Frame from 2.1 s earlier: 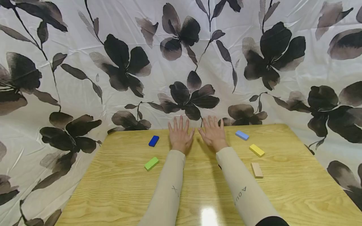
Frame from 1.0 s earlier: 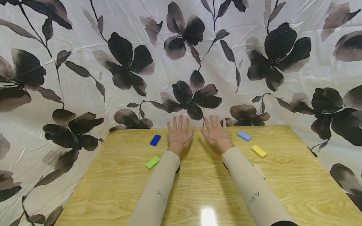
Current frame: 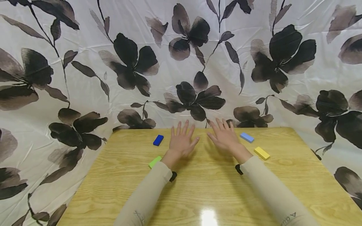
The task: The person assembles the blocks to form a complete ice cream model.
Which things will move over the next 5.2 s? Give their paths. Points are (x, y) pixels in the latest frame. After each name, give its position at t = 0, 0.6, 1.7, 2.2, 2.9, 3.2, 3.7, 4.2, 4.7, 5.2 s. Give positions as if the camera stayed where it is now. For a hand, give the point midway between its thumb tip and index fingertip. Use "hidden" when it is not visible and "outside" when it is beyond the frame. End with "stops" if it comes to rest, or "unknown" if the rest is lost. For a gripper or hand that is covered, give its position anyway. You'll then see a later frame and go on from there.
right hand: (203, 126) (212, 134) (251, 158) (255, 169) stops

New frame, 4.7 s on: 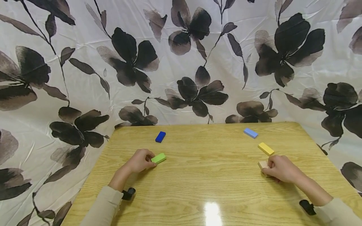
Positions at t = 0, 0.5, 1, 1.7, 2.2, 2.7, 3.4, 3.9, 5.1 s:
green block: (158, 158) (158, 158) (158, 158) (159, 157) (162, 157) (167, 154) (176, 153) (184, 152) (202, 151)
plain wooden block: (264, 167) (264, 166) (264, 167) (263, 165) (261, 163) (255, 161) (242, 161) (236, 160) (223, 158)
left hand: (151, 160) (151, 160) (151, 160) (152, 159) (155, 158) (161, 156) (169, 155) (177, 154) (194, 153)
right hand: (259, 170) (259, 168) (259, 169) (260, 170) (257, 167) (250, 164) (236, 163) (231, 163) (220, 161)

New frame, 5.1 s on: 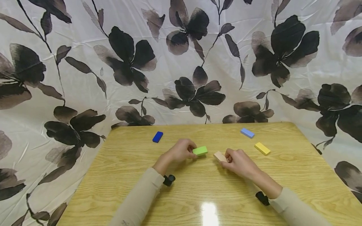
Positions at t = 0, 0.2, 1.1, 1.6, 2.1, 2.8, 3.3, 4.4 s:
green block: (200, 151) (203, 151) (209, 151) stops
plain wooden block: (221, 158) (220, 157) (213, 159) (213, 160) stops
left hand: (192, 153) (194, 152) (200, 153) (202, 153) (202, 154) (202, 154) (199, 152) (175, 142)
right hand: (217, 161) (217, 162) (211, 164) (211, 164) (209, 166) (207, 165) (212, 165) (237, 159)

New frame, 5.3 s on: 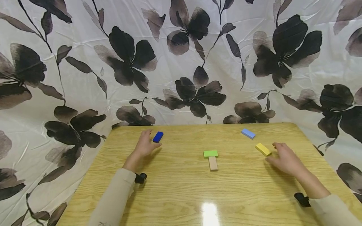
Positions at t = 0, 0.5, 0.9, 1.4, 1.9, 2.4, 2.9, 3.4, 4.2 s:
dark blue block: (158, 137) (158, 137) (158, 137) (158, 136) (158, 137) (159, 137) (159, 136) (161, 136) (165, 136)
yellow block: (263, 149) (263, 149) (264, 149) (263, 149) (264, 149) (264, 149) (265, 150) (260, 150) (250, 148)
right hand: (262, 150) (265, 153) (264, 153) (262, 153) (262, 154) (262, 155) (263, 154) (258, 155) (248, 152)

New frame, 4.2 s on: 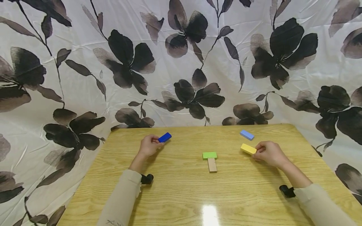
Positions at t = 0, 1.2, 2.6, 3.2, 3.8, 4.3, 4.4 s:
dark blue block: (165, 137) (176, 138) (195, 138) (203, 140) (206, 142) stops
yellow block: (248, 149) (230, 149) (213, 148) (212, 149) stops
left hand: (156, 141) (167, 141) (186, 140) (193, 142) (197, 143) stops
right hand: (247, 153) (228, 152) (212, 149) stops

